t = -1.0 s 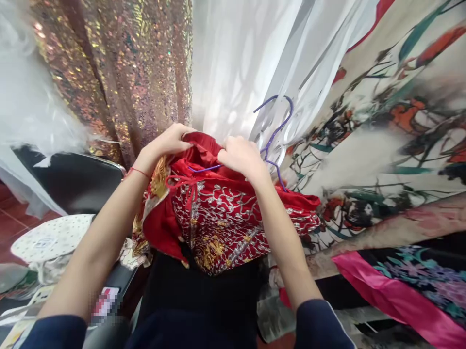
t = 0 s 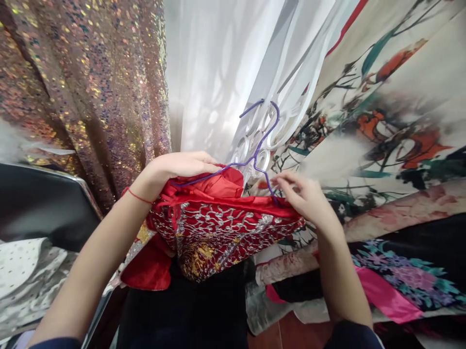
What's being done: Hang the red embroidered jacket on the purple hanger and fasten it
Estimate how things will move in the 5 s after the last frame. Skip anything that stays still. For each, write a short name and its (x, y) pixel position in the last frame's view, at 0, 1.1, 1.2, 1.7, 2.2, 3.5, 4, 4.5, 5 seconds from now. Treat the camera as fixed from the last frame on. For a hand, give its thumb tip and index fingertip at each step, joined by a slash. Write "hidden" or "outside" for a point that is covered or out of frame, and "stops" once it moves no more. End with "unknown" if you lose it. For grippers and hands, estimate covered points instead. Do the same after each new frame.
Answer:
red embroidered jacket: (208, 208) (220, 208) (219, 207) (218, 211) (209, 203) (226, 205) (233, 213) (214, 204) (208, 197)
left hand: (226, 173)/(222, 188) (233, 164)/(239, 178) (234, 164)/(240, 179) (216, 201)/(211, 166) (138, 203)/(141, 201) (182, 239)/(175, 235) (273, 226)/(268, 204) (262, 199)/(269, 186) (270, 198)/(267, 195)
right hand: (273, 180)/(268, 188) (265, 201)/(250, 194) (259, 200)/(246, 186) (249, 203)/(245, 206) (247, 202)/(252, 208) (307, 210)/(300, 211) (316, 213)/(309, 221) (293, 232)/(290, 223) (294, 217)/(294, 213)

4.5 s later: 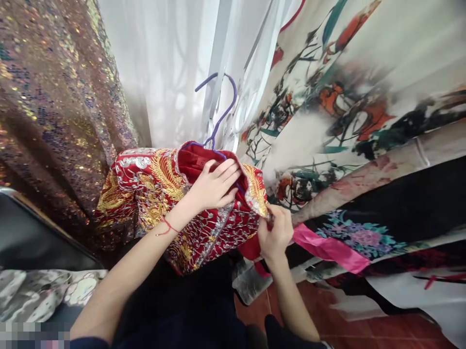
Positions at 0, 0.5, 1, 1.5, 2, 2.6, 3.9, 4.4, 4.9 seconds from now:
red embroidered jacket: (186, 199) (179, 192) (168, 190) (180, 199) (181, 201) (193, 200) (189, 200) (192, 198) (198, 195)
left hand: (234, 187)/(241, 173) (242, 185)/(239, 182) (227, 163)/(230, 162) (228, 169)/(228, 161) (219, 165)/(229, 160) (213, 220)/(213, 216) (184, 254)/(172, 260) (169, 228)/(166, 230) (198, 229)/(200, 225)
right hand: (265, 215)/(262, 207) (266, 201)/(266, 196) (260, 188)/(259, 202) (277, 213)/(270, 208) (216, 229)/(213, 219) (266, 216)/(263, 219) (246, 217)/(256, 214) (185, 221)/(194, 229) (201, 215)/(201, 219)

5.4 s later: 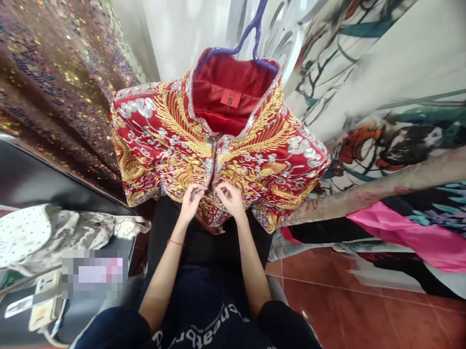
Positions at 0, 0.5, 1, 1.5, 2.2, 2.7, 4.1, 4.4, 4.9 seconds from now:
left hand: (202, 190)/(200, 189) (194, 199)/(193, 200) (187, 200)/(187, 197) (183, 236)/(182, 232) (191, 245)/(190, 242) (187, 243)/(189, 237) (181, 238)/(179, 240) (185, 239)/(182, 242) (186, 240)/(182, 243)
right hand: (215, 189)/(218, 191) (213, 205)/(213, 207) (208, 211)/(210, 212) (201, 232)/(204, 231) (197, 235)/(207, 249) (206, 220)/(210, 238) (185, 245)/(189, 246) (188, 244)/(191, 247) (188, 246)/(192, 250)

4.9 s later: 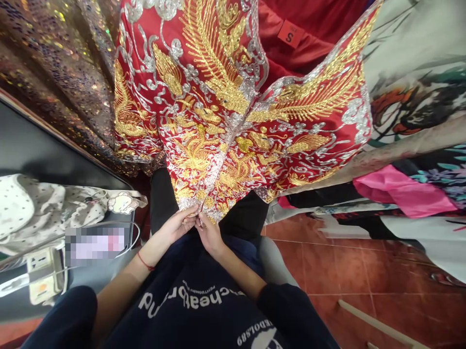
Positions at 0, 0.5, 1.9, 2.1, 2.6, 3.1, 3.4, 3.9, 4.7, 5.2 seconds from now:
left hand: (199, 208)/(192, 211) (200, 208)/(195, 211) (206, 200)/(205, 197) (207, 200)/(205, 200) (207, 200)/(205, 197) (206, 201)/(204, 200) (204, 201)/(204, 203) (205, 203)/(204, 204) (209, 178)/(208, 179) (214, 177)/(213, 176)
right hand: (200, 214)/(202, 218) (201, 213)/(204, 216) (210, 218)/(202, 233) (214, 203)/(209, 208) (209, 198)/(207, 204) (207, 200)/(211, 204) (210, 197)/(208, 201) (220, 180)/(219, 186) (216, 173)/(215, 179) (241, 141)/(233, 148)

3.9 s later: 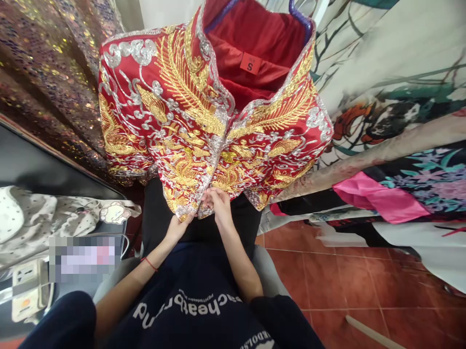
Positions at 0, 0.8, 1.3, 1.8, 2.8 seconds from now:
left hand: (195, 212)/(196, 213) (198, 188)/(197, 188) (203, 186)/(203, 186) (225, 178)/(223, 177) (220, 110)/(236, 81)
right hand: (207, 190)/(207, 195) (201, 183)/(201, 189) (215, 155)/(211, 160) (258, 105)/(247, 117) (227, 116)/(222, 126)

